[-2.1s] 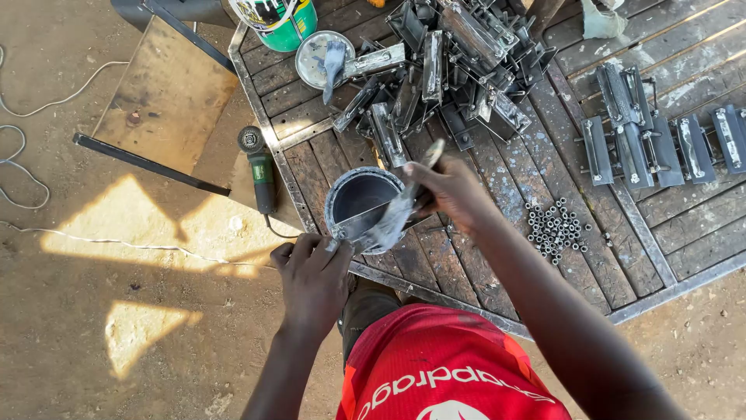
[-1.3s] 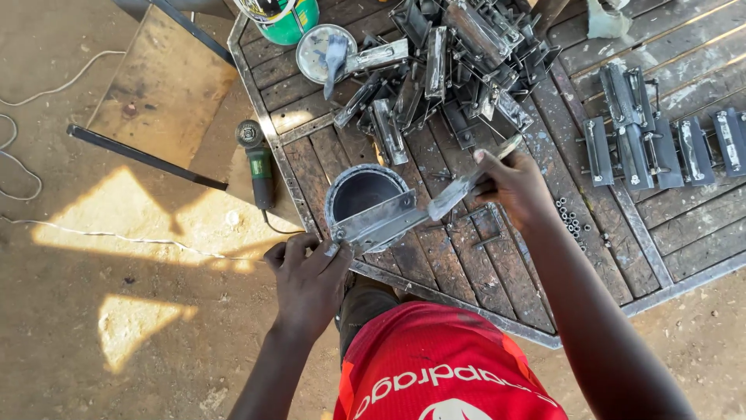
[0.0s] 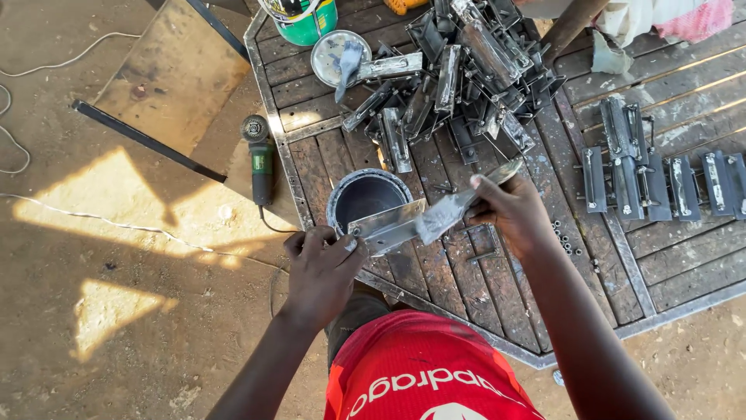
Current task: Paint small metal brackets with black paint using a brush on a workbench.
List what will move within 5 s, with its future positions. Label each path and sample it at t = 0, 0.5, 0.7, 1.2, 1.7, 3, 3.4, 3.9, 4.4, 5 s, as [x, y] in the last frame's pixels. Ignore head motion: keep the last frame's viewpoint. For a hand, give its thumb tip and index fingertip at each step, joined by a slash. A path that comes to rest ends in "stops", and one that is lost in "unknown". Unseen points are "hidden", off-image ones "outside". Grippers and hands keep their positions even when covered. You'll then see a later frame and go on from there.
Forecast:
paintbrush with grey-coated bristles: [466, 201] [490, 206] [484, 204] [481, 204] [495, 204] [459, 195] [468, 194] [426, 219] [398, 211] [423, 193]
metal angle bracket with holes: [387, 228] [384, 225] [389, 226] [391, 231] [410, 241] [396, 233] [387, 221] [369, 205] [376, 213] [368, 205]
left hand: [356, 247]/[366, 241] [348, 249]/[359, 242] [357, 248]/[367, 241] [353, 256]/[365, 248] [372, 250]/[384, 247] [369, 237]/[369, 238] [346, 231]/[358, 243] [339, 229]/[349, 233] [346, 229]/[361, 235] [330, 220]/[354, 231]
right hand: [476, 180]/[478, 187] [498, 189]/[500, 197] [501, 183]/[501, 189] [493, 184]/[495, 191] [465, 212]/[448, 201] [415, 218]/[419, 214] [465, 195]/[452, 177] [440, 233]/[431, 214] [414, 217]/[406, 198] [436, 201]/[435, 188]

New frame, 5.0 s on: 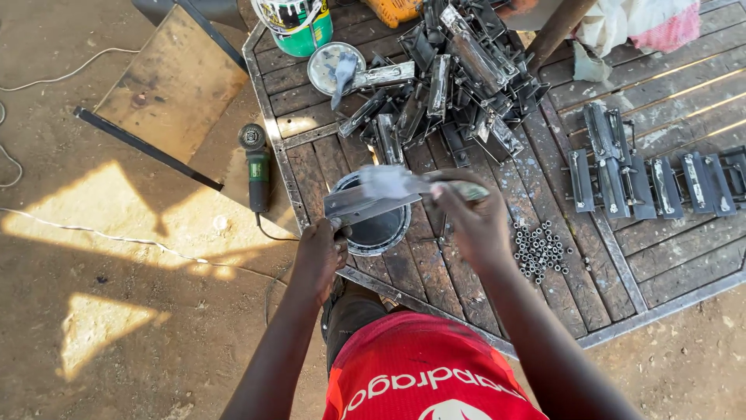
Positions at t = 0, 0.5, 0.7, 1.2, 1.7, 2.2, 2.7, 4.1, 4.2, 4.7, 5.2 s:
paintbrush with grey-coated bristles: [422, 187] [398, 193] [438, 177] [387, 211] [456, 172] [417, 179] [476, 165] [492, 174] [477, 179] [497, 177] [504, 175]
metal angle bracket with holes: [368, 203] [369, 196] [366, 196] [378, 187] [361, 196] [378, 196] [365, 188] [372, 196] [375, 193] [370, 196] [400, 210]
left hand: [332, 217]/[355, 228] [334, 211]/[344, 228] [335, 217]/[336, 235] [335, 219]/[340, 229] [329, 219]/[330, 233] [350, 213]/[357, 227] [332, 216]/[337, 229] [327, 226]/[333, 212] [335, 220]/[347, 210] [330, 223]/[337, 212] [357, 221]/[357, 213]
right hand: [434, 193]/[433, 182] [405, 205]/[404, 194] [447, 184]/[447, 171] [403, 223]/[396, 213] [473, 174]/[470, 165] [437, 182]/[433, 171] [486, 170]/[487, 162] [516, 165]/[509, 172] [507, 163]/[500, 168] [505, 174]/[502, 179] [541, 170]/[532, 170]

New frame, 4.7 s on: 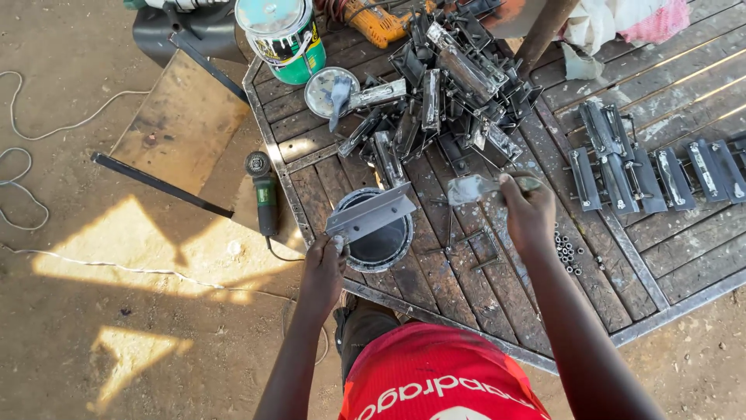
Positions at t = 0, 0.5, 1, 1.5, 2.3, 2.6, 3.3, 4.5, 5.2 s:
paintbrush with grey-coated bristles: [492, 186] [501, 179] [463, 207] [480, 193] [501, 218] [481, 204] [393, 216] [384, 210] [384, 210]
metal angle bracket with holes: [371, 213] [400, 225] [416, 242] [438, 261] [368, 224] [333, 222] [334, 234] [332, 221] [331, 206]
metal clamp bar with two bolts: [483, 249] [483, 249] [483, 249] [483, 249] [483, 249] [483, 249] [483, 249] [483, 247] [453, 207]
left hand: [334, 243]/[340, 231] [358, 240]/[357, 232] [367, 247]/[375, 235] [394, 261]/[406, 257] [336, 251]/[341, 269] [311, 257]/[318, 258] [315, 269]/[319, 270] [320, 266]/[330, 264] [345, 255]/[345, 263]
right hand: [499, 182]/[497, 187] [534, 176]/[525, 177] [494, 193]/[488, 197] [499, 172]/[492, 180] [504, 238]/[499, 226] [484, 239]/[484, 233] [428, 233]/[427, 223] [496, 252]/[497, 248] [464, 222]/[458, 209]

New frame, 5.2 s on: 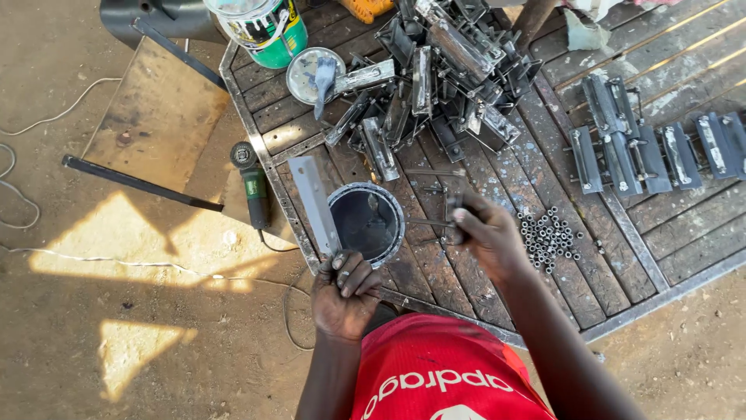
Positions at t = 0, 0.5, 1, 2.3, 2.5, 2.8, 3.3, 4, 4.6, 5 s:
metal angle bracket with holes: [315, 207] [302, 196] [308, 195] [354, 189] [356, 188] [364, 197] [370, 254] [370, 223] [340, 246] [326, 276]
metal clamp bar with two bolts: [445, 201] [373, 199] [372, 200] [394, 205] [379, 203] [370, 214] [359, 249] [373, 232] [335, 260] [313, 277]
left hand: [332, 258]/[332, 266] [325, 253]/[325, 262] [330, 254]/[329, 264] [348, 250]/[351, 263] [357, 250]/[358, 259] [352, 252]/[357, 263] [351, 264]/[347, 274] [349, 252]/[358, 281] [357, 253]/[369, 274] [334, 289]/[298, 284]
right hand: [458, 216]/[452, 202] [383, 212]/[378, 202] [383, 215]/[378, 202] [398, 211]/[386, 192] [387, 219]/[391, 187] [400, 220]/[388, 213] [385, 235]/[364, 224] [382, 235]/[397, 235] [353, 276]/[368, 278] [390, 251]/[399, 245]

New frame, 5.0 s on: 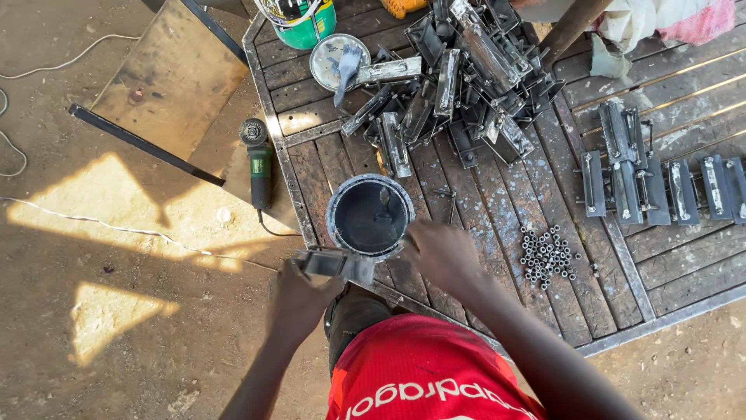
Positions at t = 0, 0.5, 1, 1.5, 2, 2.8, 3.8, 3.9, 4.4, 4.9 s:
paintbrush with grey-coated bristles: [384, 204] [380, 209] [376, 213] [373, 217] [399, 245] [437, 207] [389, 225] [384, 225] [394, 225] [399, 217]
metal angle bracket with holes: [336, 266] [291, 264] [287, 247] [285, 255] [292, 252] [298, 256] [336, 236] [337, 235] [337, 226] [337, 220]
metal clamp bar with two bolts: [324, 265] [293, 266] [293, 250] [292, 259] [299, 256] [302, 260] hidden hidden hidden hidden
left hand: [344, 280]/[305, 270] [309, 290]/[264, 254] [308, 271]/[267, 237] [302, 282]/[264, 245] [312, 279]/[270, 240] [315, 281]/[272, 248] [345, 225]/[310, 223] [344, 222]/[310, 220] [345, 218]/[306, 208] [345, 209]/[308, 201]
right hand: [404, 249]/[413, 244] [383, 209]/[375, 201] [364, 230]/[359, 216] [378, 223]/[377, 214] [406, 258]/[405, 248] [440, 193]/[446, 190] [402, 229]/[407, 226] [401, 228]/[404, 225] [404, 231]/[411, 231] [406, 223]/[416, 223]

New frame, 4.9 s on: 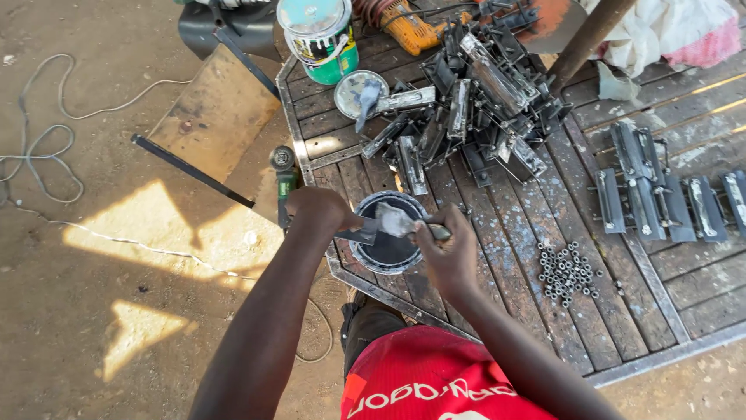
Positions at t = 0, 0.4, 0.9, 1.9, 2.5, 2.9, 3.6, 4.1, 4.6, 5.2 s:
paintbrush with grey-coated bristles: [411, 225] [455, 207] [419, 221] [434, 232] [429, 230] [434, 236] [514, 241] [501, 238] [478, 257] [448, 252]
metal angle bracket with holes: [356, 231] [343, 194] [335, 197] [349, 200] [353, 201] [361, 203] [345, 255] [349, 264] [365, 237] [377, 228]
metal clamp bar with two bolts: hidden [337, 200] [327, 218] [333, 217] [342, 220] [347, 223] [329, 268] [325, 275] [348, 255] [360, 243]
metal clamp bar with two bolts: [463, 230] [463, 230] [463, 230] [463, 230] [463, 230] [463, 230] [463, 230] [466, 229] [460, 222] [414, 224]
left hand: [363, 220]/[330, 214] [357, 210]/[311, 178] [352, 223]/[310, 199] [360, 231]/[316, 204] [370, 235]/[325, 206] [376, 234]/[333, 205] [332, 255]/[341, 282] [331, 251]/[351, 287] [349, 230]/[368, 262] [364, 220]/[380, 254]
right hand: [419, 230]/[427, 230] [478, 204]/[483, 206] [449, 215]/[448, 223] [461, 223]/[464, 230] [457, 220]/[453, 231] [461, 225]/[457, 236] [483, 245]/[466, 241] [467, 251]/[458, 242] [458, 238]/[454, 226] [417, 235]/[415, 229]

